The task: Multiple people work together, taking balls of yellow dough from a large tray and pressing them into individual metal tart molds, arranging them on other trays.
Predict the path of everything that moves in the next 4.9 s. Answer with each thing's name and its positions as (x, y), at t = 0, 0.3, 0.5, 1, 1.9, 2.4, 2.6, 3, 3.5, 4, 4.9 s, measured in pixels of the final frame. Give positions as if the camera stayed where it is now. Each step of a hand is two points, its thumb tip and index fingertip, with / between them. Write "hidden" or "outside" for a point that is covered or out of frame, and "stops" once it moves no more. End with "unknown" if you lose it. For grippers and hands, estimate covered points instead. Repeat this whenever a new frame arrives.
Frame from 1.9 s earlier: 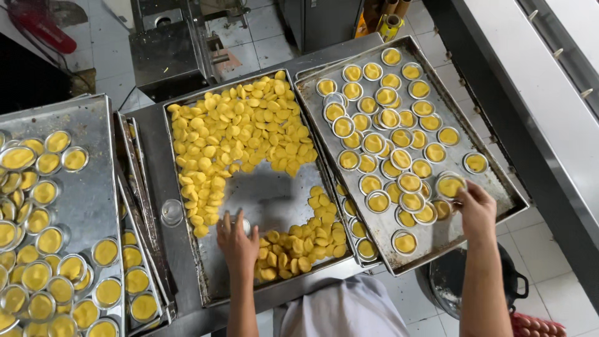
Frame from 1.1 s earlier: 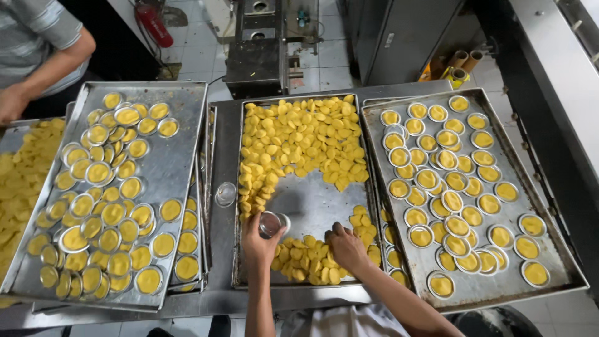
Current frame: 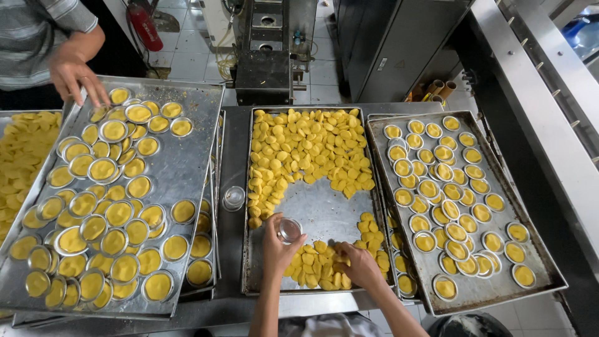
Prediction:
metal tart mold: (288, 230) (307, 246) (332, 247) (372, 259) hidden hidden hidden hidden hidden hidden hidden
metal tart mold: hidden (288, 230) (288, 230) (288, 230) (288, 228) (291, 230) (293, 231) (327, 255) (385, 269) (464, 230) hidden
yellow dough piece: hidden (355, 243) (356, 245) (375, 259) hidden hidden hidden hidden hidden hidden hidden
yellow dough piece: hidden hidden hidden hidden hidden hidden hidden (370, 246) (381, 269) (459, 230) hidden
left hand: (307, 238)/(285, 217) (315, 244)/(306, 235) (331, 246)/(334, 243) (377, 252)/(378, 252) (300, 233)/(275, 216) (299, 235)/(283, 215) (306, 238)/(295, 218) (329, 251)/(326, 241) (384, 264)/(386, 264) (333, 240)/(322, 221) (305, 242)/(285, 221)
right hand: (340, 260)/(338, 251) (354, 238)/(349, 237) (353, 250)/(354, 244) (374, 256)/(374, 238) (393, 240)/(389, 228) (361, 258)/(362, 249) (365, 262)/(366, 258) (369, 248)/(363, 238) (379, 269)/(380, 254) (463, 236)/(468, 225) (375, 258)/(373, 241)

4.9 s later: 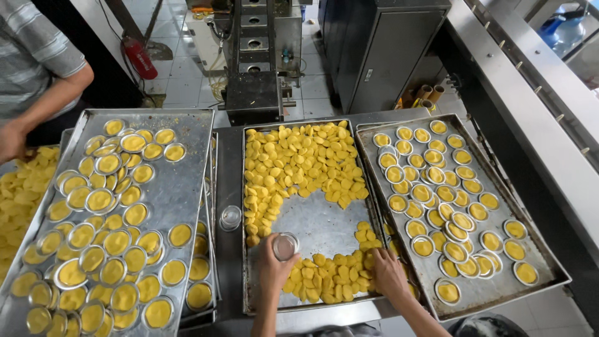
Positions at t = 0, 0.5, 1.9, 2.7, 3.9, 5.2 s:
metal tart mold: (285, 246) (320, 293) (410, 250) hidden hidden hidden
metal tart mold: hidden (285, 246) (285, 246) (283, 245) (321, 269) (369, 268)
yellow dough piece: hidden hidden hidden hidden (361, 233) (366, 268)
left hand: (301, 258)/(279, 239) (325, 290)/(320, 280) (357, 268)/(359, 263) (293, 251)/(272, 232) (319, 265)/(317, 256) (357, 273)/(358, 262)
right hand: (373, 270)/(369, 252) (374, 255)/(366, 243) (415, 249)/(408, 247) (364, 260)/(358, 245) (364, 235)/(361, 231) (370, 264)/(363, 260)

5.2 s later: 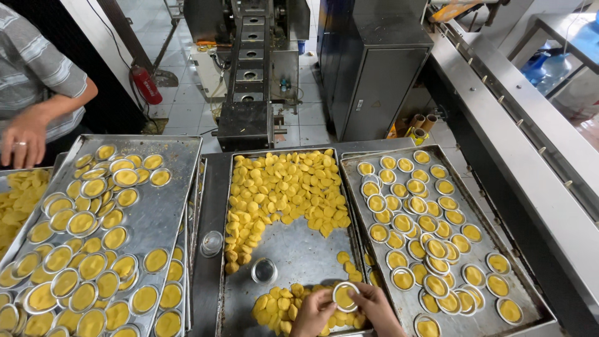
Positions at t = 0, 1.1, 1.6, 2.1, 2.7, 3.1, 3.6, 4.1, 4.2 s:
metal tart mold: (264, 271) (264, 265) (293, 278) (322, 296) (335, 291) (340, 298) (423, 253) (441, 248) (441, 248)
yellow dough piece: hidden hidden (367, 293) (345, 289) (338, 294) (340, 298) (423, 253) (441, 248) (441, 248)
left hand: (335, 302)/(339, 291) (280, 270)/(259, 255) (300, 283)/(296, 267) (322, 286)/(323, 283) (337, 288)/(343, 290) (340, 294)/(345, 290) (294, 281)/(280, 262) (276, 268)/(261, 251) (277, 271)/(260, 251)
right hand: (349, 293)/(344, 288) (356, 301)/(352, 283) (368, 291)/(360, 290) (339, 294)/(337, 280) (337, 302)/(335, 294) (339, 301)/(338, 298) (425, 260)/(425, 253) (383, 283)/(388, 260) (376, 288)/(379, 263)

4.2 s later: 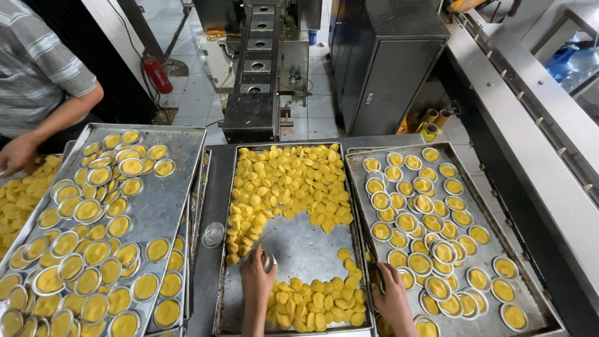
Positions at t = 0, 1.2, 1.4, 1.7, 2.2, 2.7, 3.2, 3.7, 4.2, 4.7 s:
metal tart mold: (265, 261) (268, 258) (270, 258) (272, 261) (287, 284) (311, 297) (315, 305) (324, 305) (326, 304) (332, 300)
yellow dough piece: hidden hidden hidden hidden (355, 302) (334, 291) (322, 302) (329, 303) (331, 303) (336, 299)
left hand: (276, 265)/(259, 246) (279, 262)/(264, 246) (284, 264)/(266, 245) (290, 267)/(270, 246) (305, 282)/(291, 270) (311, 289)/(303, 303) (322, 299)/(324, 296) (333, 307)/(333, 295) (330, 294)/(327, 309) (341, 305)/(337, 291)
right hand: (374, 287)/(379, 263) (353, 302)/(346, 284) (349, 301)/(341, 277) (342, 307)/(332, 294) (352, 303)/(350, 298) (332, 296)/(332, 287) (320, 307)/(323, 287) (333, 295)/(328, 298) (330, 301)/(328, 295) (342, 294)/(338, 290)

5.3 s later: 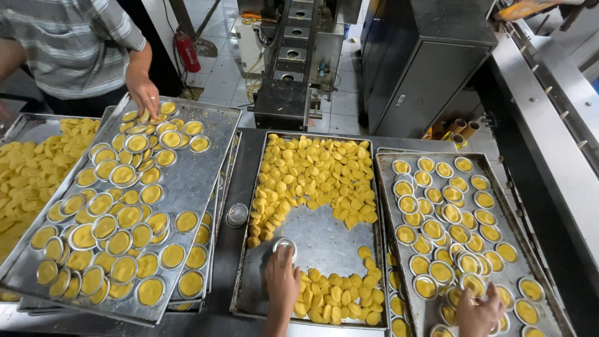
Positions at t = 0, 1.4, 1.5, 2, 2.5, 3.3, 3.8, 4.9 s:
metal tart mold: (285, 249) (288, 281) (287, 284) (309, 282) (355, 301) (465, 267) hidden hidden
metal tart mold: hidden (284, 250) (284, 250) (284, 250) (284, 250) (284, 250) (287, 251) (343, 291)
yellow dough piece: hidden hidden hidden (354, 280) (355, 301) (464, 267) hidden hidden
left hand: (298, 268)/(292, 247) (288, 275)/(291, 268) (284, 279)/(287, 270) (306, 278)/(305, 274) (361, 297)/(361, 298) (293, 266)/(280, 248) (292, 258)/(280, 240) (338, 284)/(337, 281)
right hand: (468, 290)/(492, 284) (368, 284)/(366, 275) (366, 282)/(369, 280) (354, 282)/(349, 275) (352, 303)/(358, 289) (452, 280)/(483, 275) (358, 304)/(360, 282) (369, 297)/(368, 290)

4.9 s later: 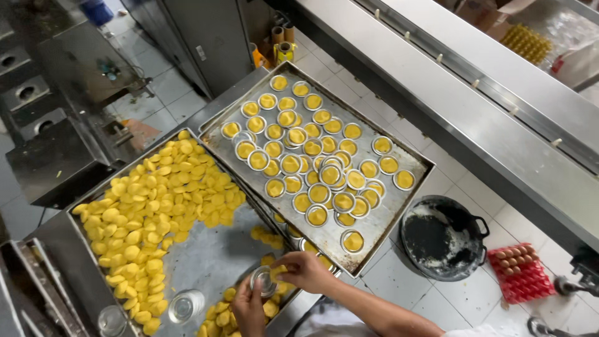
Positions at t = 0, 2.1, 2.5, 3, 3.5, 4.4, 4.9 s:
metal tart mold: (184, 307) hidden (251, 297) (281, 286) (279, 190) hidden hidden
metal tart mold: hidden hidden (186, 309) (186, 309) (183, 308) (163, 332) (235, 302)
yellow dough piece: hidden hidden (269, 278) (281, 286) (280, 189) hidden hidden
yellow dough piece: hidden hidden hidden hidden hidden (264, 227) (252, 275)
right hand: (276, 277)/(272, 270) (286, 278)/(279, 270) (265, 284)/(256, 280) (282, 287)/(272, 278) (289, 190)/(285, 179) (266, 235)/(264, 221) (253, 277)/(245, 267)

